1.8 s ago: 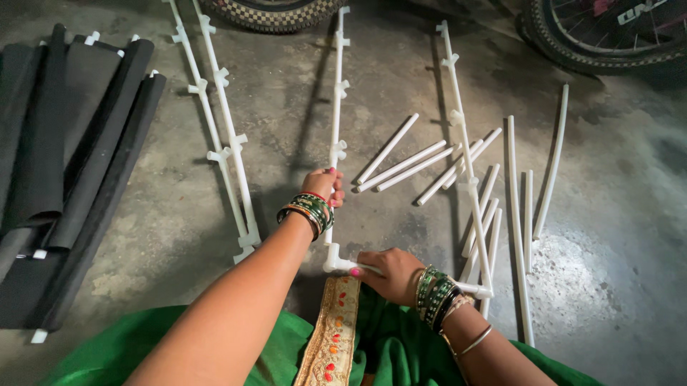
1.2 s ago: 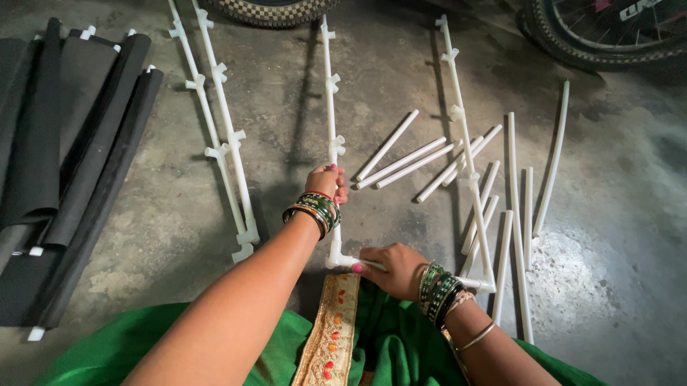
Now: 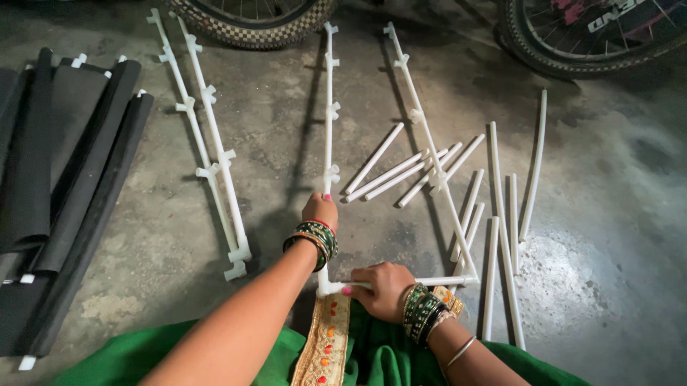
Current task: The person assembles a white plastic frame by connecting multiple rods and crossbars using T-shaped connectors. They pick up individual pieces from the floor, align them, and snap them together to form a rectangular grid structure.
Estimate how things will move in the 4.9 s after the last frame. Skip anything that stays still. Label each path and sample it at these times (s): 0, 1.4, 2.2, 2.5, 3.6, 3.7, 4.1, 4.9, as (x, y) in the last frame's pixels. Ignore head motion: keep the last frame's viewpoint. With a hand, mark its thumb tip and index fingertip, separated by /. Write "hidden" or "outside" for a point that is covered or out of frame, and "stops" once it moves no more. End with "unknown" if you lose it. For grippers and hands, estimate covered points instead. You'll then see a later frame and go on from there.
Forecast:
long white rod with T-connectors: (328, 150) (319, 161) (324, 161) (318, 158) (322, 161) (322, 159) (316, 157) (298, 151)
white frame rail with end crossbar: (435, 159) (439, 161) (421, 148) (421, 146) (426, 153) (427, 151) (426, 151) (412, 169)
left hand: (328, 194)/(330, 201) (327, 189)/(333, 199) (328, 189)/(334, 199) (327, 187)/(333, 196) (325, 197)/(331, 204) (324, 194)/(328, 199) (316, 193)/(318, 196) (292, 183)/(283, 178)
right hand: (348, 292)/(354, 285) (328, 286)/(348, 287) (332, 296)/(354, 281) (338, 298)/(358, 282) (339, 287)/(355, 278) (372, 247)/(381, 243) (449, 224)/(462, 228) (448, 233)/(448, 239)

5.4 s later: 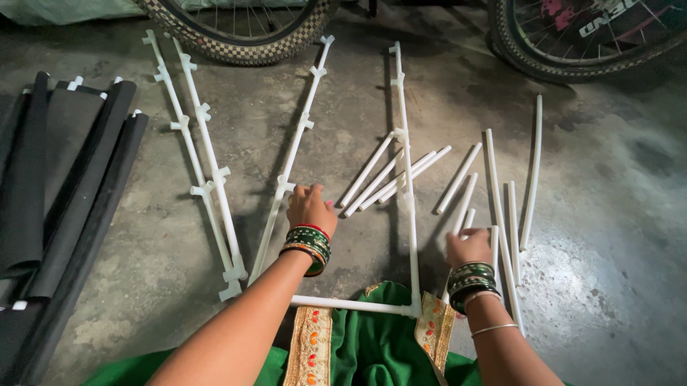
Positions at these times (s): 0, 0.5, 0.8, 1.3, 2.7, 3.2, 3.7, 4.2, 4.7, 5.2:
long white rod with T-connectors: (290, 161) (290, 161) (290, 161) (290, 161) (297, 176) (299, 176) (306, 182) (305, 179) (312, 179) (313, 182)
white frame rail with end crossbar: (409, 177) (409, 177) (409, 177) (410, 195) (419, 199) (423, 198) (432, 204) (430, 198) (435, 204) (433, 203)
short white rod: (462, 213) (347, 187) (333, 187) (337, 189) (346, 211) (351, 210) (358, 217) (355, 206) stops
left hand: (328, 204)/(322, 190) (355, 189)/(357, 186) (343, 188)/(340, 189) (346, 192)/(343, 192) (358, 211)/(350, 214) (364, 212)/(357, 213) (356, 222)/(346, 238) (289, 186)/(288, 200) (299, 187)/(309, 201) (310, 198)/(310, 197)
right hand: (451, 234)/(465, 232) (387, 237)/(381, 220) (411, 231)/(424, 212) (424, 229)/(415, 231) (415, 227)/(413, 234) (416, 226)/(416, 231) (426, 227)/(422, 232) (411, 225)/(420, 212) (398, 227)/(396, 222) (398, 228)/(397, 224)

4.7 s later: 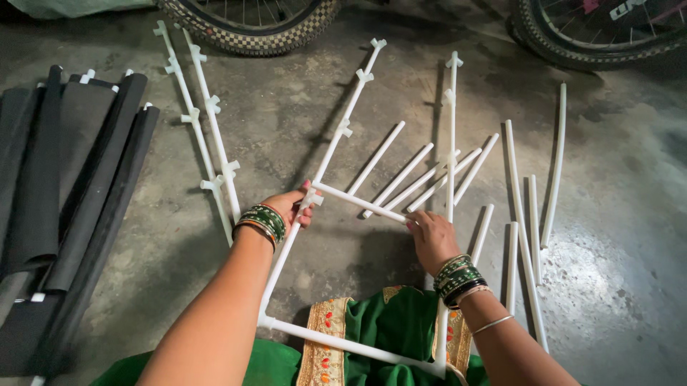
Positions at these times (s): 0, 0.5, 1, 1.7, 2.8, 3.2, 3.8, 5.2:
long white rod with T-connectors: (321, 174) (322, 177) (302, 177) (308, 178) (313, 179) (318, 173) (329, 167) (333, 127)
white frame rail with end crossbar: (450, 198) (449, 198) (452, 199) (456, 202) (461, 208) (471, 200) (483, 198) (389, 238)
short white rod: (368, 206) (370, 206) (369, 210) (374, 217) (381, 223) (388, 220) (397, 217) (297, 197)
left hand: (307, 181)/(318, 196) (319, 193)/(320, 192) (303, 188)/(305, 195) (317, 190)/(314, 201) (320, 189)/(316, 206) (321, 189)/(318, 201) (332, 180)/(327, 191) (323, 214)/(313, 215)
right hand: (411, 223)/(409, 218) (412, 224)/(410, 219) (413, 226)/(408, 220) (414, 230)/(410, 223) (463, 209)/(451, 221) (471, 203)/(463, 219) (479, 205)/(472, 215) (415, 232)/(400, 234)

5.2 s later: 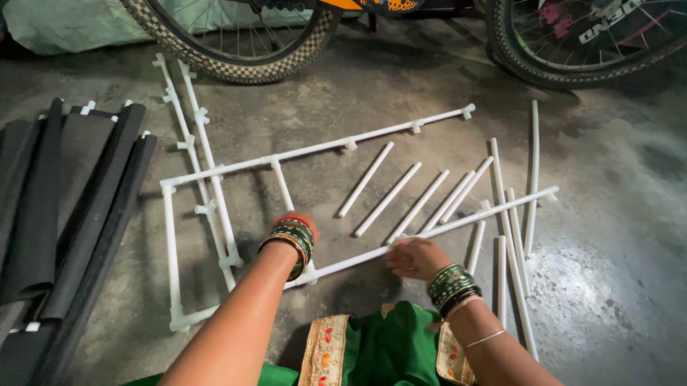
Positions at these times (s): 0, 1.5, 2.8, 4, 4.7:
long white rod with T-connectors: (322, 147) (330, 161) (332, 160) (318, 174) (303, 182)
white frame rail with end crossbar: (381, 252) (394, 273) (403, 279) (401, 285) (407, 286)
short white rod: (291, 214) (296, 236) (301, 241) (299, 258) (295, 278)
short white rod: (418, 206) (395, 230) (382, 241) (369, 236) (373, 234)
left hand: (317, 230)/(307, 232) (388, 255)/(385, 234) (347, 250)/(369, 240) (342, 226)/(342, 223) (344, 217)/(341, 213)
right hand: (406, 245)/(392, 248) (439, 241)/(435, 246) (476, 234)/(455, 244) (470, 233)/(448, 248) (453, 226)/(438, 245)

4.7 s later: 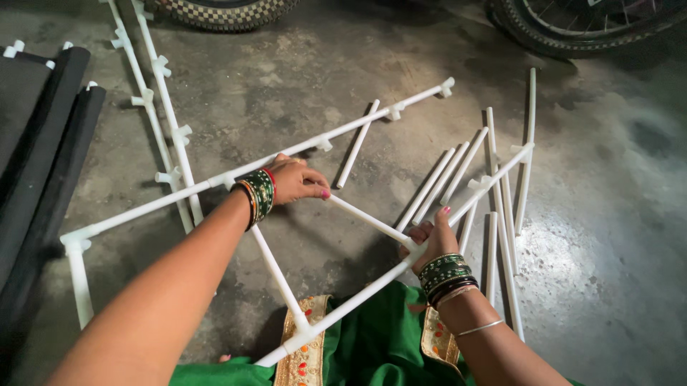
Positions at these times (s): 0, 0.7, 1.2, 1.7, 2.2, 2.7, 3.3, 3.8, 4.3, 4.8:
long white rod with T-connectors: (281, 155) (288, 166) (276, 164) (277, 159) (278, 160) (283, 158) (286, 161) (290, 162) (295, 165) (299, 163)
white frame rail with end crossbar: (395, 272) (397, 288) (396, 280) (402, 291) (410, 292) (414, 294) (417, 291) (425, 301) (436, 301) (437, 300)
short white rod: (272, 263) (269, 267) (265, 257) (257, 267) (252, 268) (251, 273) (252, 269) (257, 273) (261, 278) (266, 279)
short white rod: (360, 214) (362, 221) (363, 206) (359, 205) (362, 215) (365, 219) (370, 211) (375, 210) stops
left hand: (328, 196)/(324, 192) (338, 197)/(329, 200) (298, 156)/(297, 131) (295, 154)/(300, 152) (294, 153)/(308, 141) (300, 155)/(314, 143) (299, 160)/(315, 144) (306, 158)/(321, 141) (306, 165)/(324, 141) (309, 164)/(326, 142)
right hand: (447, 208)/(430, 229) (421, 220)/(423, 240) (428, 215)/(427, 229) (359, 213)/(361, 195) (360, 221)/(357, 201) (365, 221)/(362, 203) (373, 220)/(369, 203) (377, 219)/(375, 203) (377, 214)/(374, 204) (377, 211)/(368, 205)

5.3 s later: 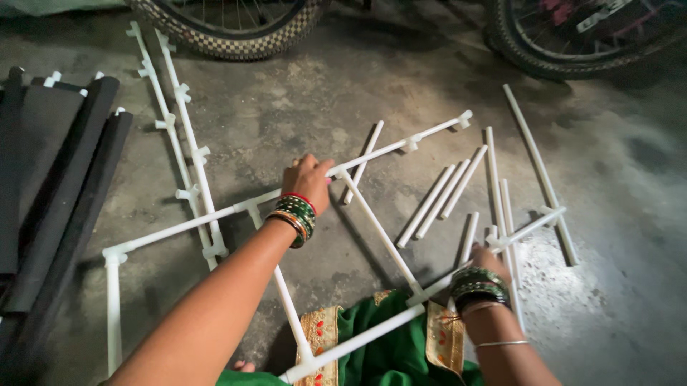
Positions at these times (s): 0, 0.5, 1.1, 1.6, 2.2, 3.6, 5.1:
long white rod with T-connectors: (306, 183) (294, 177) (303, 162) (312, 144) (311, 145) (333, 140) (341, 132)
white frame rail with end crossbar: (419, 303) (391, 288) (384, 267) (381, 243) (381, 248) (389, 249) (411, 268)
short white rod: (281, 284) (267, 262) (268, 239) (274, 214) (273, 213) (290, 204) (306, 231)
short white rod: (381, 234) (371, 223) (374, 204) (376, 186) (376, 188) (388, 190) (405, 190)
left hand: (326, 180)/(333, 165) (395, 305)/(378, 293) (380, 277)/(388, 268) (377, 251)/(385, 243) (379, 253)/(374, 256) (385, 262)/(367, 256) (359, 136)/(353, 122)
right hand: (477, 242)/(476, 253) (441, 259)/(434, 262) (421, 236)/(417, 240) (419, 221)/(410, 223) (415, 225)/(407, 227) (435, 225)/(425, 231) (469, 229)/(449, 234)

